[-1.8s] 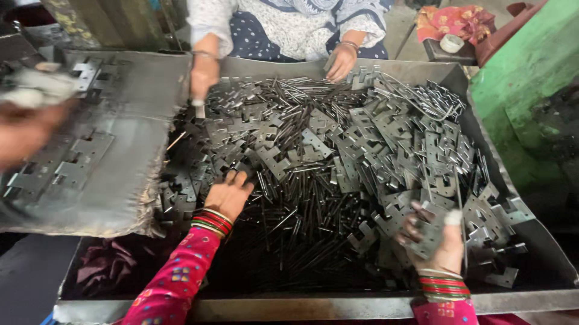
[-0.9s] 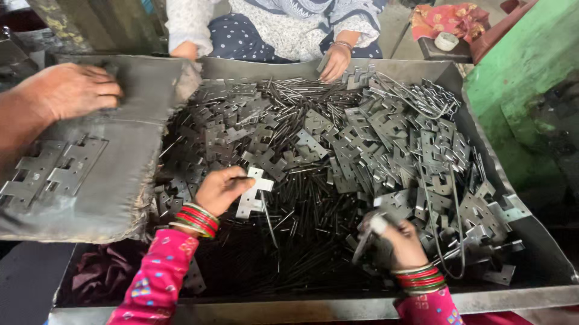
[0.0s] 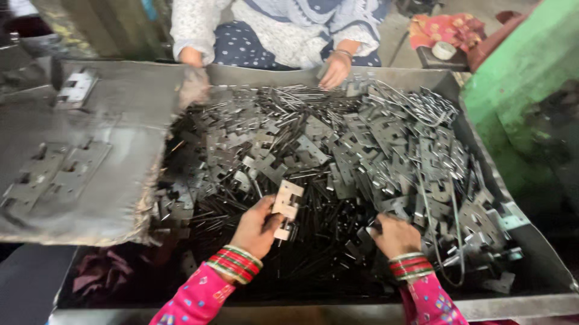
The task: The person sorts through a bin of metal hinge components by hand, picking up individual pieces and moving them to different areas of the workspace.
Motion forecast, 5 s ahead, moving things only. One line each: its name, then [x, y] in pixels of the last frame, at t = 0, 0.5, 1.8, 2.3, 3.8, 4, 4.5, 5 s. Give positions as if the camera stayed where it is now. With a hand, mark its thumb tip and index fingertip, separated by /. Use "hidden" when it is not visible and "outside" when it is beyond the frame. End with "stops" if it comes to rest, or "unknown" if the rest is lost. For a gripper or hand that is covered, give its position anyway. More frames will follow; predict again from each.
steel hinge leaf: [288, 206] [278, 191] hidden hidden hidden hidden hidden hidden
steel hinge leaf: [286, 213] [275, 193] hidden hidden hidden hidden hidden hidden
steel hinge leaf: hidden [369, 220] [419, 232] [311, 231] hidden hidden hidden hidden
steel hinge leaf: hidden hidden [232, 159] [273, 183] hidden hidden hidden hidden
steel hinge leaf: hidden hidden hidden hidden [267, 216] [253, 200] [302, 230] [90, 156]
steel hinge leaf: hidden hidden hidden hidden [323, 213] [365, 194] [306, 227] [87, 154]
steel hinge pin: hidden hidden hidden hidden [324, 219] [334, 209] hidden hidden
left hand: [280, 212]/[283, 203] [263, 211]/[269, 194] [244, 168]/[241, 162] [253, 183]/[252, 171] [266, 201]/[267, 205] [250, 189]/[252, 192] [304, 243]/[301, 212] [96, 163]/[85, 144]
right hand: [369, 230]/[379, 220] [401, 218]/[396, 214] [426, 230]/[412, 218] [317, 233]/[319, 229] [321, 223]/[328, 218] [353, 195]/[355, 193] [308, 214]/[294, 210] [381, 244]/[399, 233]

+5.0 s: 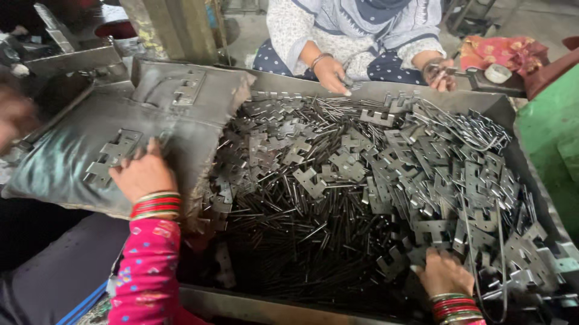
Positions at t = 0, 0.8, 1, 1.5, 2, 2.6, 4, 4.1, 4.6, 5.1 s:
steel hinge leaf: [156, 147] [155, 162] [155, 162] [155, 162] [155, 162] [155, 162] [155, 162] [155, 162] [155, 162] hidden
steel hinge leaf: [154, 145] [149, 159] [149, 159] [149, 159] [149, 159] [149, 159] [149, 159] [149, 159] [149, 159] hidden
steel hinge leaf: [421, 256] [441, 238] [386, 236] [366, 228] [365, 246] [210, 133] [104, 160] stops
steel hinge leaf: hidden [320, 175] [333, 201] [289, 202] [347, 240] [210, 135] [112, 163] stops
steel hinge leaf: hidden hidden hidden hidden hidden [397, 254] [332, 229] [320, 227] [387, 215] [330, 236]
steel hinge leaf: hidden hidden hidden hidden hidden hidden [211, 196] [213, 198] [250, 194] [325, 238]
left hand: [156, 154]/[150, 137] [320, 185]/[313, 178] [327, 193]/[320, 186] [290, 198]/[289, 195] [355, 254]/[348, 242] [195, 158]/[195, 148] [225, 208]/[218, 203] [226, 209]/[216, 202] [251, 196]/[242, 185] [332, 255]/[328, 228]
right hand: [410, 266]/[431, 257] [461, 243]/[440, 227] [376, 240]/[377, 233] [361, 233]/[364, 225] [370, 233]/[350, 232] [392, 258]/[413, 259] [323, 234]/[333, 226] [313, 236]/[329, 233] [371, 220]/[369, 216] [343, 232]/[335, 220]

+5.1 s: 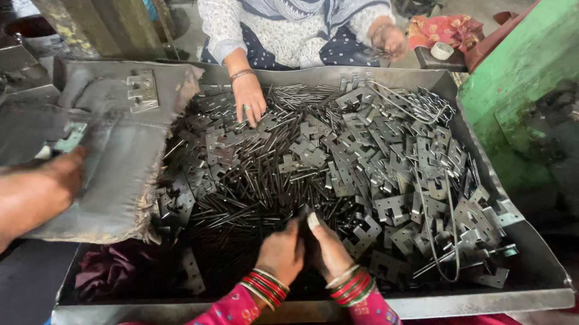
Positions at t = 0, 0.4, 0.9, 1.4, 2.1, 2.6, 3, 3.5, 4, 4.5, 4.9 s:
U-shaped metal rod tongs: [437, 226] [437, 226] [437, 226] [437, 226] [437, 226] [438, 210] [447, 195] [324, 232] [333, 217] [325, 217] [359, 186]
steel hinge leaf: [304, 226] [133, 137] [99, 168] [99, 168] [99, 168] [99, 168] [99, 168] [99, 168] [99, 168] [99, 168] hidden
steel hinge leaf: [299, 228] [136, 139] [107, 171] [107, 171] [107, 171] [107, 171] [107, 171] [107, 171] [107, 171] [107, 171] hidden
steel hinge leaf: hidden hidden [370, 227] [323, 216] [355, 227] [287, 194] [149, 131] [86, 162] stops
steel hinge leaf: hidden hidden [200, 174] [210, 177] [282, 198] [290, 197] [151, 133] [94, 164] stops
left hand: [305, 245]/[299, 219] [119, 159]/[118, 148] [213, 186]/[208, 183] [213, 188]/[207, 189] [280, 200]/[284, 188] [277, 207]/[281, 189] [141, 161]/[136, 153] [289, 216]/[277, 189] [317, 234]/[319, 235] [316, 247]/[310, 243] [339, 217]/[336, 214]
right hand: [315, 221]/[307, 210] [373, 231]/[384, 227] [394, 222]/[392, 215] [320, 223]/[322, 213] [359, 211]/[346, 209] [411, 217]/[446, 201] [424, 217]/[463, 215] [337, 246]/[341, 209] [331, 168]/[344, 157] [310, 181]/[330, 172] [354, 146]/[376, 147]

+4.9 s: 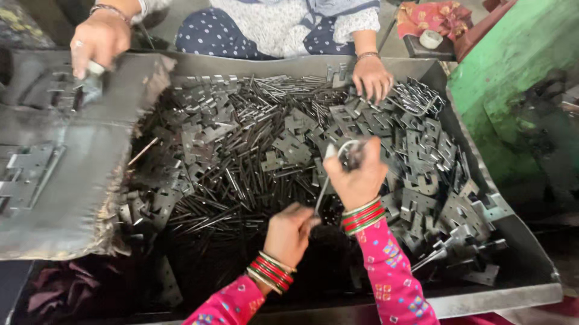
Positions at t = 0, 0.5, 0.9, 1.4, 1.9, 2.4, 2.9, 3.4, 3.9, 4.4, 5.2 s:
U-shaped metal rod tongs: [333, 194] [235, 246] [227, 211] [305, 194] [262, 224] [321, 190] [179, 230] [175, 188] [302, 205] [243, 226] [201, 264]
left hand: [316, 221]/[312, 218] [238, 263]/[232, 250] [225, 229]/[223, 228] [291, 209]/[285, 205] [257, 246]/[250, 247] [296, 203]/[299, 199] [205, 261]/[200, 258] [194, 206]/[197, 193] [289, 205]/[296, 193] [258, 241]/[254, 199] [85, 108]/[82, 103]
right hand: [328, 145]/[352, 146] [226, 185]/[239, 181] [228, 159]/[246, 158] [327, 132]/[346, 140] [257, 180]/[272, 177] [346, 141]/[369, 157] [185, 191]/[201, 187] [203, 137]/[218, 143] [337, 168]/[374, 137] [269, 212]/[273, 208] [306, 251]/[304, 234]

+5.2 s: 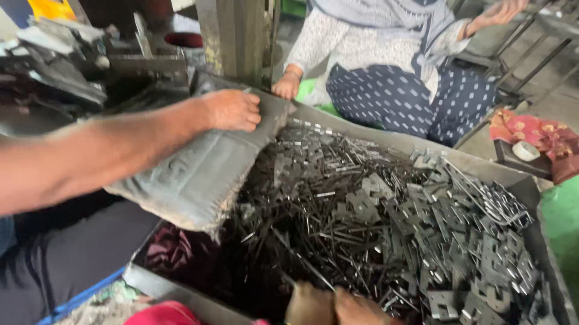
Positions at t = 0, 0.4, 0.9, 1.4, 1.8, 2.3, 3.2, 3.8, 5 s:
U-shaped metal rod tongs: [308, 275] [354, 276] [296, 230] [400, 278] [316, 219] [259, 194] [246, 230] [236, 247] [331, 254]
maroon cloth rag: [176, 250] [176, 250] [176, 250] [176, 250] [176, 250] [173, 245] [166, 236] [163, 234] [181, 233]
left hand: [246, 130]/[246, 126] [245, 129]/[245, 125] [231, 109]/[227, 109] [429, 318]/[438, 280] [221, 251]/[234, 223] [186, 248]/[185, 241] [154, 230]/[149, 217] [104, 116]/[130, 109] [173, 217]/[177, 190]
right hand: [361, 310]/[362, 293] [441, 304]/[430, 285] [308, 230]/[308, 221] [462, 307]/[462, 287] [339, 244]/[340, 229] [274, 210]/[277, 192] [262, 250]/[263, 230] [257, 248]/[259, 237] [388, 289]/[370, 252]

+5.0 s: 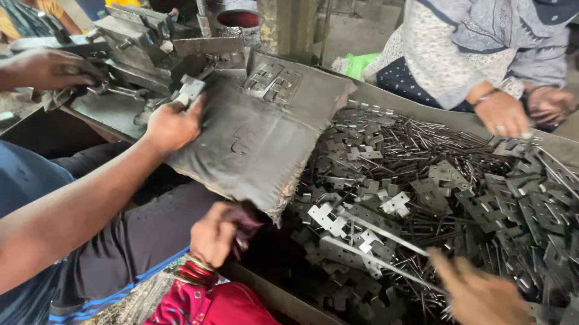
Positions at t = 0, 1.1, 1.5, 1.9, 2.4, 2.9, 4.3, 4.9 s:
U-shaped metal rod tongs: [389, 251] [393, 270] [350, 258] [369, 248] [420, 256] [429, 266] [453, 246] [417, 282]
maroon cloth rag: [240, 224] [217, 231] [222, 229] [227, 225] [248, 237] [239, 232] [252, 234] hidden
left hand: [231, 207]/[233, 180] [197, 213]/[200, 207] [213, 206]/[214, 203] [218, 209]/[214, 206] [242, 224]/[232, 207] [228, 212]/[226, 207] [242, 225]/[234, 208] [252, 239]/[239, 231]
right hand: [458, 295]/[436, 252] [462, 281]/[428, 255] [407, 275]/[390, 253] [417, 246]/[395, 231] [482, 274]/[465, 255] [485, 279]/[460, 251] [510, 286]/[505, 269] outside/[468, 306]

